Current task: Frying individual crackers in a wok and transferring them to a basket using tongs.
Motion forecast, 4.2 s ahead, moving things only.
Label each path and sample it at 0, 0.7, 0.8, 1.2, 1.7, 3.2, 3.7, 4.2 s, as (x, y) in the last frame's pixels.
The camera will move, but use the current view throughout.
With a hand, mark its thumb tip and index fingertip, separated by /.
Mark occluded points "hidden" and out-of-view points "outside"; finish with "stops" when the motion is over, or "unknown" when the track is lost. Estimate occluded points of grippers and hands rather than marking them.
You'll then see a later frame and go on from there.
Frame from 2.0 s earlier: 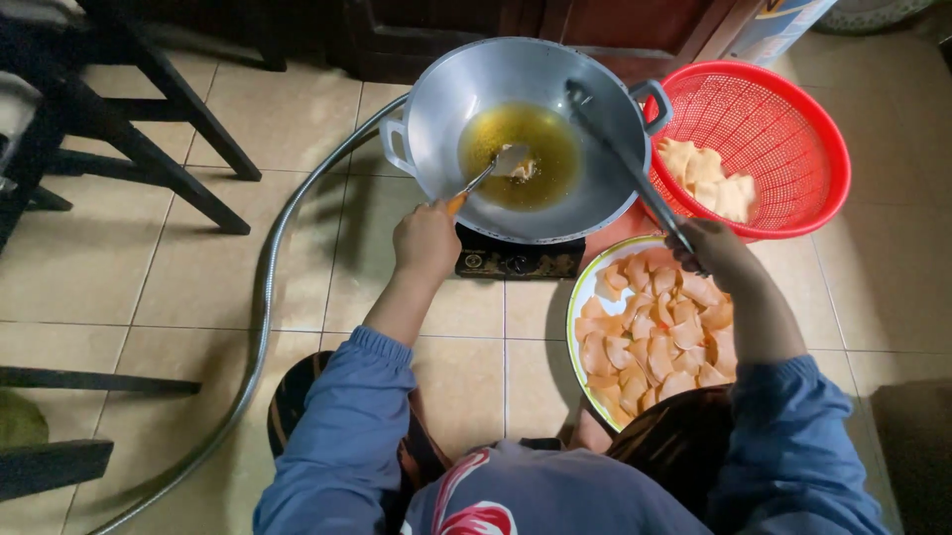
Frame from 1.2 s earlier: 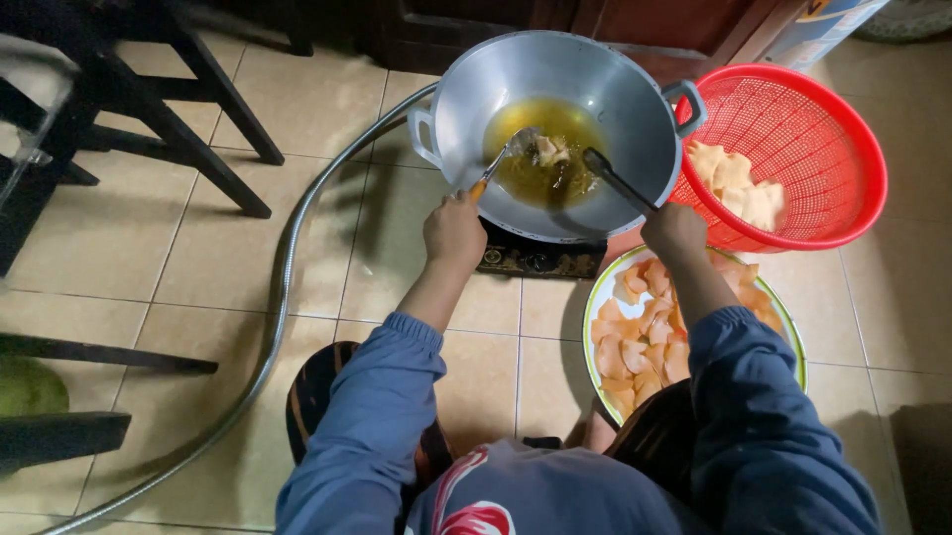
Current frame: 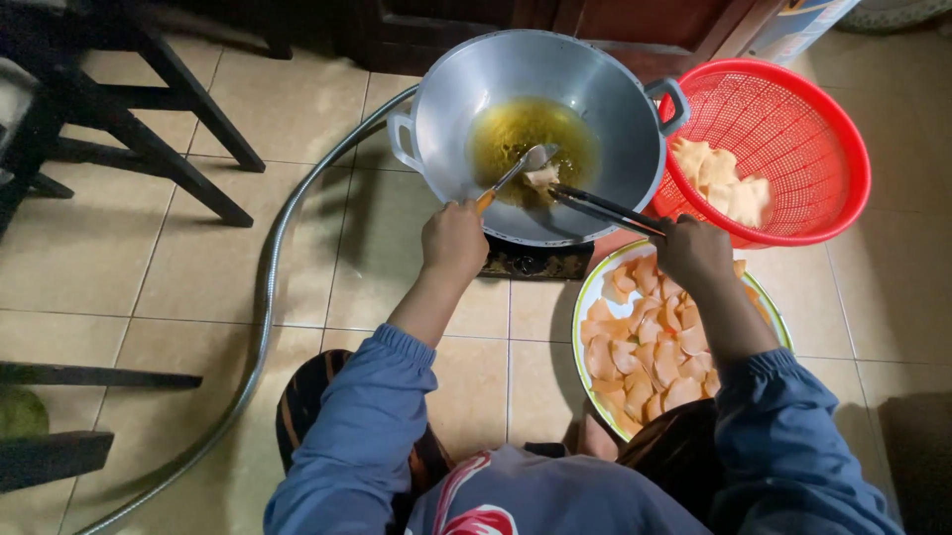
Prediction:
metal spatula with orange handle: (510, 175) (496, 164) (499, 159) (517, 174) (509, 163) (517, 198) (526, 194) (510, 196)
metal tongs: (610, 211) (602, 200) (601, 201) (625, 182) (591, 189) (622, 187) (614, 191) (592, 183)
pale cracker: (541, 175) (531, 175) (525, 175) (550, 171) (536, 168) (572, 171) (565, 175) (553, 174)
left hand: (479, 221)/(467, 211) (468, 215)/(458, 206) (471, 213)/(459, 204) (482, 219)/(472, 210) (484, 214)/(471, 201) (488, 241)/(481, 239) (502, 233)/(495, 241) (480, 227)/(476, 240)
right hand: (655, 237)/(663, 229) (644, 229)/(655, 237) (640, 233)/(652, 242) (654, 219)/(669, 246) (624, 218)/(631, 235) (638, 222)/(652, 241) (636, 221)/(650, 237) (621, 213)/(628, 225)

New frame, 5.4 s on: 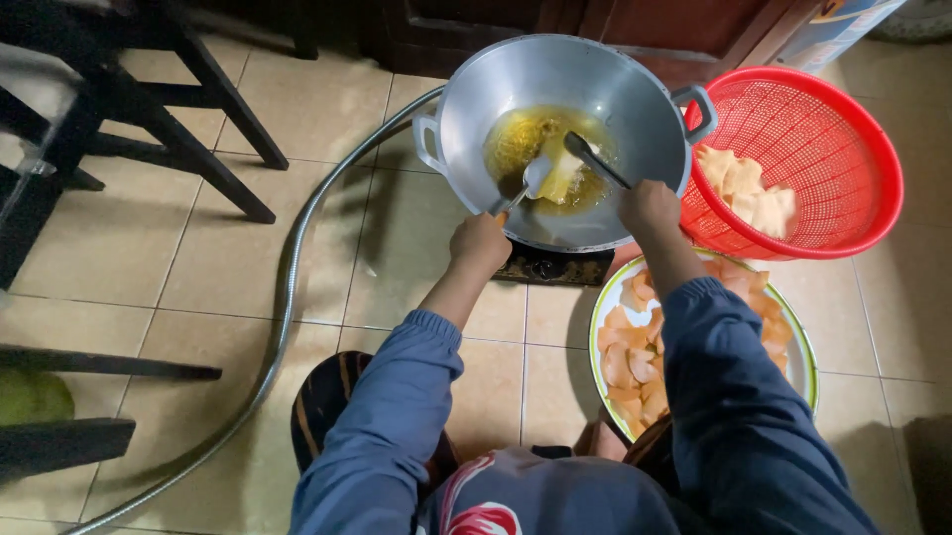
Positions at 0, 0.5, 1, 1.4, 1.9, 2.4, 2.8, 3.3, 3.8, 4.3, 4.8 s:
metal spatula with orange handle: (521, 195) (515, 189) (526, 181) (521, 185) (517, 185) (505, 171) (482, 144) (490, 168) (521, 173) (519, 167) (522, 162)
metal tongs: (601, 166) (600, 185) (601, 193) (593, 206) (604, 203) (609, 192) (595, 179) (585, 213) (610, 199) (609, 201) (624, 213)
pale cracker: (561, 171) (563, 163) (562, 172) (557, 173) (556, 173) (554, 163) (550, 147) (538, 166) (570, 155) (558, 163) (561, 176)
left hand: (496, 233)/(490, 242) (489, 225)/(487, 238) (506, 225)/(500, 233) (500, 234)/(503, 217) (495, 232)/(498, 230) (479, 203)/(476, 219) (467, 188)/(462, 202) (466, 208)/(462, 221) (502, 204)/(495, 226) (493, 207)/(488, 196) (490, 212)/(486, 195)
right hand: (633, 203)/(640, 209) (628, 222)/(634, 226) (628, 231)/(637, 238) (627, 233)/(633, 240) (637, 230)/(648, 256) (648, 224)/(652, 225) (627, 226)/(641, 206) (613, 246)/(627, 230) (637, 238)/(645, 213) (646, 237)/(654, 231) (658, 242)/(670, 247)

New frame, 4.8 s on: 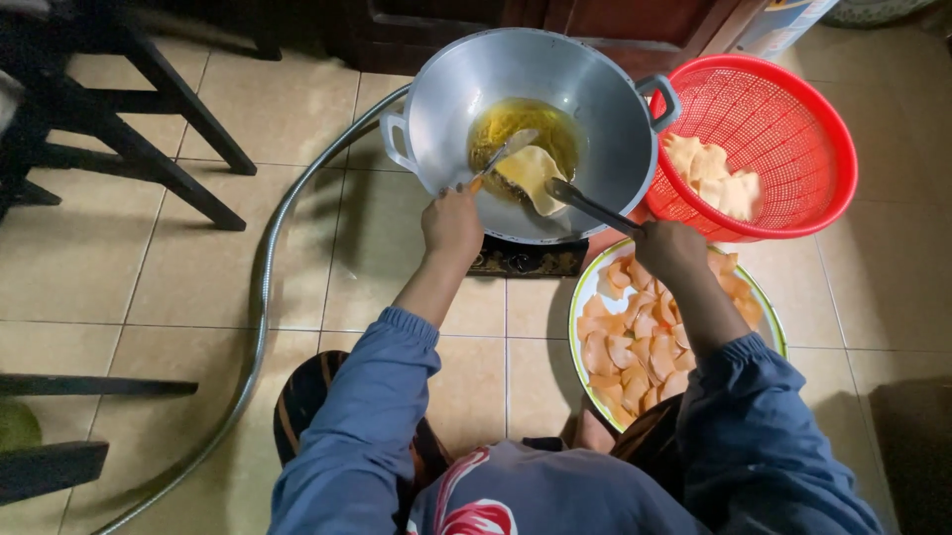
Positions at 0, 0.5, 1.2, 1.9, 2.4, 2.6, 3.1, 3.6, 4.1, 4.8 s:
metal spatula with orange handle: (492, 163) (486, 170) (484, 169) (481, 155) (482, 142) (483, 159) (499, 171) (507, 168) (510, 169) (503, 167)
metal tongs: (597, 210) (579, 190) (556, 203) (549, 208) (571, 189) (581, 195) (581, 198) (588, 194) (570, 204) (567, 201)
pale cracker: (533, 175) (527, 161) (501, 176) (511, 169) (516, 152) (528, 160) (533, 164) (535, 158) stops
left hand: (464, 215)/(459, 197) (461, 206)/(455, 210) (461, 210)/(458, 213) (459, 187)/(456, 194) (452, 197)/(445, 175) (453, 209)/(448, 191) (470, 217)/(466, 202) (487, 217)/(483, 215) stops
right hand: (630, 237)/(642, 240) (613, 230)/(632, 224) (594, 240)/(614, 238) (594, 253)/(600, 243) (612, 220)/(618, 239) (618, 220)/(627, 242) (607, 226)/(622, 240) (609, 225)/(623, 239) (605, 238)/(608, 240) (615, 221)/(612, 228)

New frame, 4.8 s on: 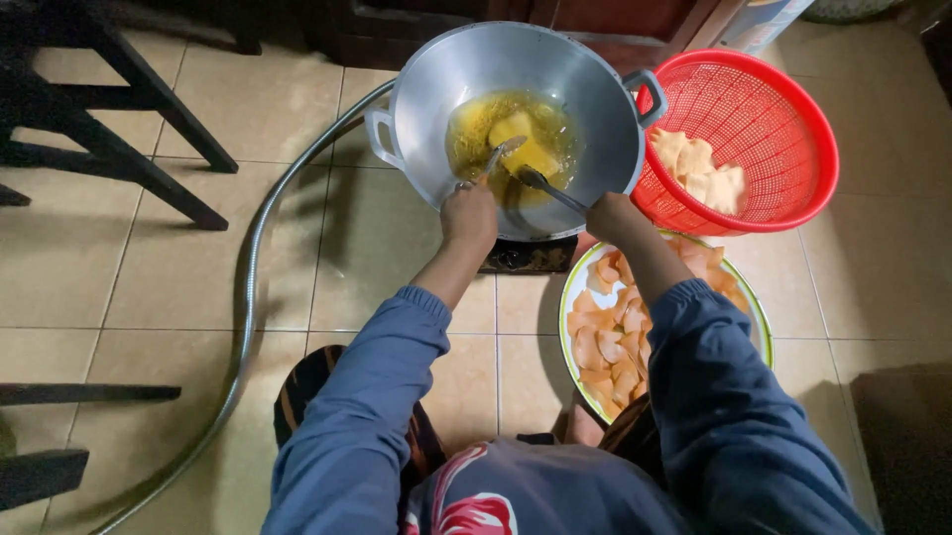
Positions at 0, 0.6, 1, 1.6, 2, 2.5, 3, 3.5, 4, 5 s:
metal spatula with orange handle: (492, 160) (490, 167) (489, 153) (473, 158) (465, 156) (446, 141) (468, 148) (479, 150) (485, 155) (460, 135)
metal tongs: (558, 195) (571, 184) (578, 151) (586, 170) (573, 166) (549, 191) (579, 184) (578, 186) (581, 190) (615, 156)
pale cracker: (524, 146) (532, 151) (543, 144) (531, 155) (518, 139) (506, 146) (507, 140) (502, 141) (511, 148) (542, 110)
left hand: (480, 204)/(476, 203) (474, 204)/(466, 206) (469, 197)/(461, 199) (454, 196)/(449, 200) (448, 181)/(443, 199) (430, 176)/(427, 192) (446, 189)/(438, 194) (456, 194)/(448, 185) (456, 193)/(452, 192) (430, 189)/(424, 173)
right hand: (606, 214)/(602, 221) (607, 211)/(612, 220) (607, 184)/(611, 198) (618, 196)/(635, 224) (615, 196)/(621, 199) (582, 233)/(587, 225) (611, 216)/(625, 230) (610, 215)/(619, 241) (607, 222)/(619, 236) (651, 211)/(666, 204)

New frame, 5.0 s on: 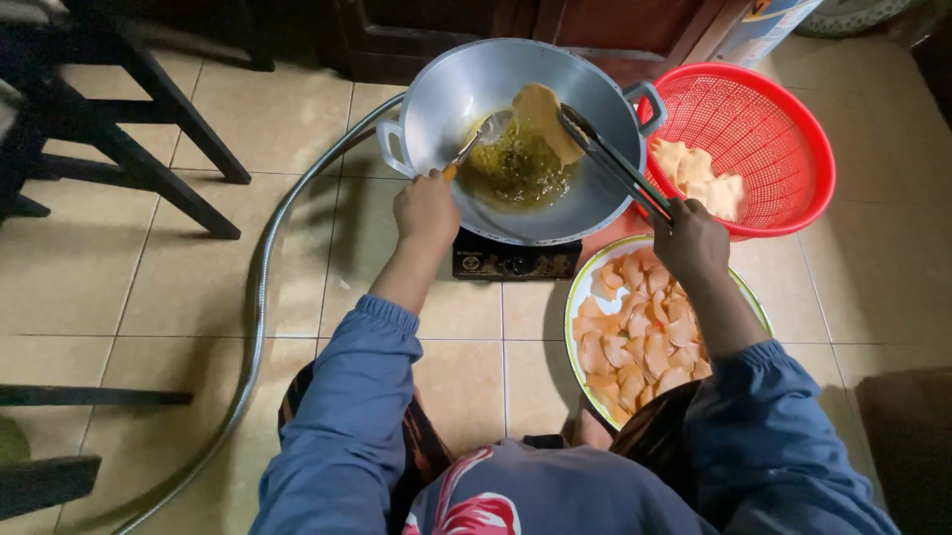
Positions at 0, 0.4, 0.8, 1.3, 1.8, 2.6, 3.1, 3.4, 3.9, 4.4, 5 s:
metal spatula with orange handle: (469, 147) (468, 149) (472, 153) (487, 154) stops
metal tongs: (617, 166) (633, 188) (629, 190) (615, 177) (628, 160) (609, 168) (603, 176) (602, 182) (615, 183) (618, 177) (624, 186)
pale cracker: (546, 123) (568, 152) (565, 155) (563, 138) (574, 105) (557, 117) (549, 126) (549, 136) stops
right hand: (653, 219)/(667, 212) (675, 236)/(688, 224) (670, 242)/(684, 225) (651, 238)/(667, 218) (660, 227)/(680, 207) (645, 232)/(663, 214) (643, 237)/(659, 218) (643, 241)/(657, 223) (648, 237)/(666, 221) (648, 236)/(665, 222) (652, 245)/(661, 239)

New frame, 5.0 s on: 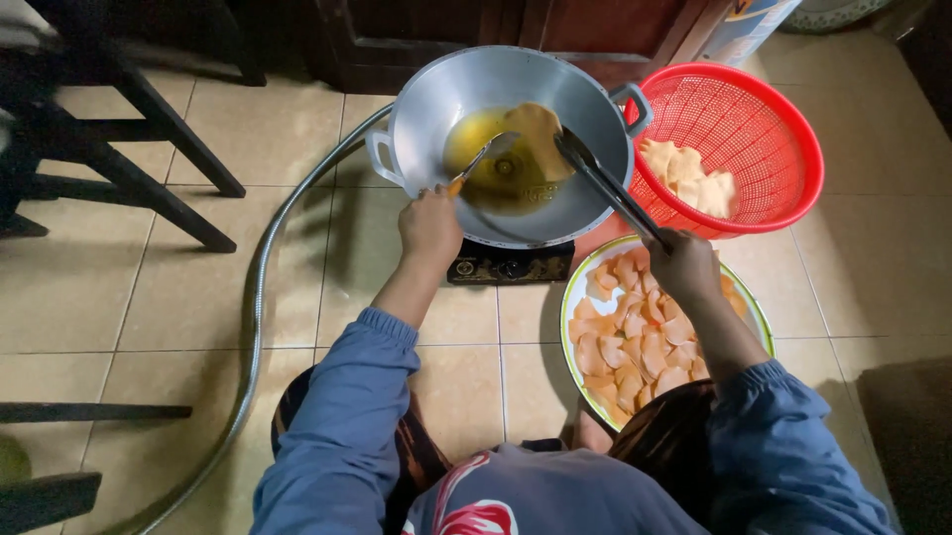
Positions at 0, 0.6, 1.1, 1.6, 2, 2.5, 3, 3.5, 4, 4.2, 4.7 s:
metal spatula with orange handle: (474, 162) (476, 163) (477, 165) (475, 165) (473, 142) (477, 160) (477, 167) (478, 177) (479, 184) stops
metal tongs: (613, 187) (613, 181) (607, 181) (603, 172) (669, 146) (790, 197) (735, 184) (689, 307) (661, 364) (679, 360) (744, 349)
pale cracker: (541, 140) (540, 128) (535, 128) (530, 117) (615, 61) (758, 153) (698, 157) stops
left hand: (441, 217)/(438, 195) (451, 210)/(440, 194) (453, 211)/(441, 195) (451, 212)/(440, 196) (448, 199)/(435, 183) (444, 227)/(432, 204) (437, 228)/(428, 206) stops
right hand: (644, 245)/(652, 239) (645, 241)/(654, 231) (644, 242)/(652, 235) (643, 241)/(654, 228) (701, 215)/(706, 214) (797, 240)/(808, 259) (744, 220)/(762, 233) (738, 351)/(732, 369) (728, 392)/(727, 399) (747, 398)/(746, 408) (806, 397)/(811, 403)

